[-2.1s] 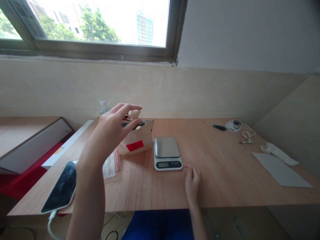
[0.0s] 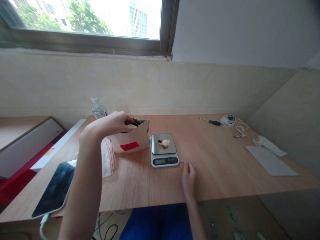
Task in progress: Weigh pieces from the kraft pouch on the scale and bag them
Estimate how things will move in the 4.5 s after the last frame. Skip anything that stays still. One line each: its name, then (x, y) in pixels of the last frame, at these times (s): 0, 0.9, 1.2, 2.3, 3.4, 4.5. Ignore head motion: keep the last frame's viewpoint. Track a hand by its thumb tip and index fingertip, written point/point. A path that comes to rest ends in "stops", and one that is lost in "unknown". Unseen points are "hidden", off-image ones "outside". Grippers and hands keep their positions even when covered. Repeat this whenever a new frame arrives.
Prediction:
bunch of pale dried slices: hidden (146, 120) (162, 146) (168, 145) stops

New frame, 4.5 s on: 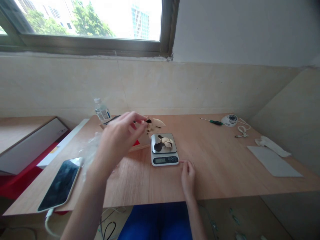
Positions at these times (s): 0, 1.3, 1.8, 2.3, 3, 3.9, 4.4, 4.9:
clear zip bag with red strip: (100, 156) (100, 156) (101, 153) (123, 145) (142, 165) (147, 170) (148, 170) (150, 173)
bunch of pale dried slices: (168, 145) (168, 145) (168, 145) (168, 145) (168, 145) (171, 143) (172, 140) (154, 160)
round pale dried slice: (157, 123) (161, 136) stops
left hand: (145, 125)/(145, 125) (127, 157)/(128, 154) (108, 158)/(102, 155) (129, 167)/(126, 161) (134, 164)/(136, 159) (144, 159)/(143, 166) stops
right hand: (185, 161)/(179, 162) (186, 161)/(180, 162) (186, 161)/(180, 163) (161, 165)/(155, 162) (171, 152)/(167, 146) (168, 145)/(169, 139) (170, 140)/(170, 137) (154, 159)/(153, 156)

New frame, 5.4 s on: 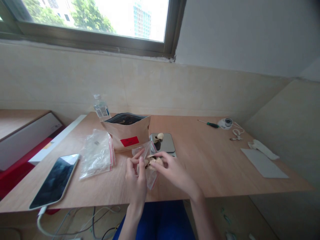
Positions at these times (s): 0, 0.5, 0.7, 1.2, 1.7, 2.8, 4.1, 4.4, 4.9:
clear zip bag with red strip: (149, 171) (145, 166) (147, 166) (145, 166) (146, 167) (146, 168) (156, 167) (159, 172) (158, 170)
bunch of pale dried slices: (154, 163) (145, 170) (148, 172) (145, 172) (147, 172) (147, 171) (160, 170) (165, 176) (163, 173)
dark dried slice: (158, 145) (158, 145) (157, 146) (157, 148) (144, 152) (143, 160) hidden hidden hidden
round pale dried slice: (160, 135) (160, 135) (160, 135) (160, 135) (160, 135) (152, 150) (148, 164) (151, 173) (151, 171)
left hand: (142, 159)/(142, 165) (140, 159)/(140, 164) (137, 159)/(138, 166) (136, 158)/(137, 164) (136, 157)/(136, 165) (137, 158)/(137, 165) (142, 158)/(138, 154) (144, 159)/(145, 160) (143, 160)/(145, 158)
right hand: (153, 163)/(151, 161) (160, 143)/(157, 144) (156, 146)/(155, 142) (161, 146)/(159, 142) (151, 148)/(149, 145) (150, 146)/(151, 137) (173, 161)/(163, 161) (178, 159)/(167, 161) (175, 161)/(173, 161)

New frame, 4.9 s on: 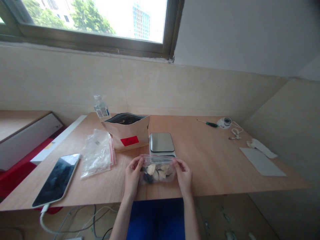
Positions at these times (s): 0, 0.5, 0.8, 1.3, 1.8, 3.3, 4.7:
left hand: (143, 159)/(145, 157) (141, 160)/(141, 162) (140, 160)/(140, 162) (140, 159)/(139, 160) (140, 159)/(138, 161) (146, 162)/(147, 160) (149, 164)/(150, 163)

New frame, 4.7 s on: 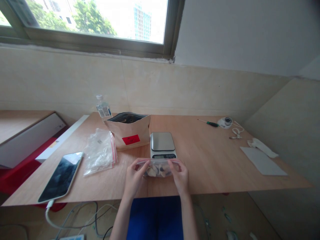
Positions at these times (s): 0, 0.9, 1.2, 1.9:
round pale dried slice: (153, 171) (152, 178) (152, 177) hidden
left hand: (150, 162)/(150, 161) (152, 166)/(152, 167) (153, 167)/(153, 168) (157, 168)/(158, 167)
right hand: (169, 161)/(168, 162) (163, 165)/(163, 166) (165, 164)/(164, 167) (160, 165)/(159, 166)

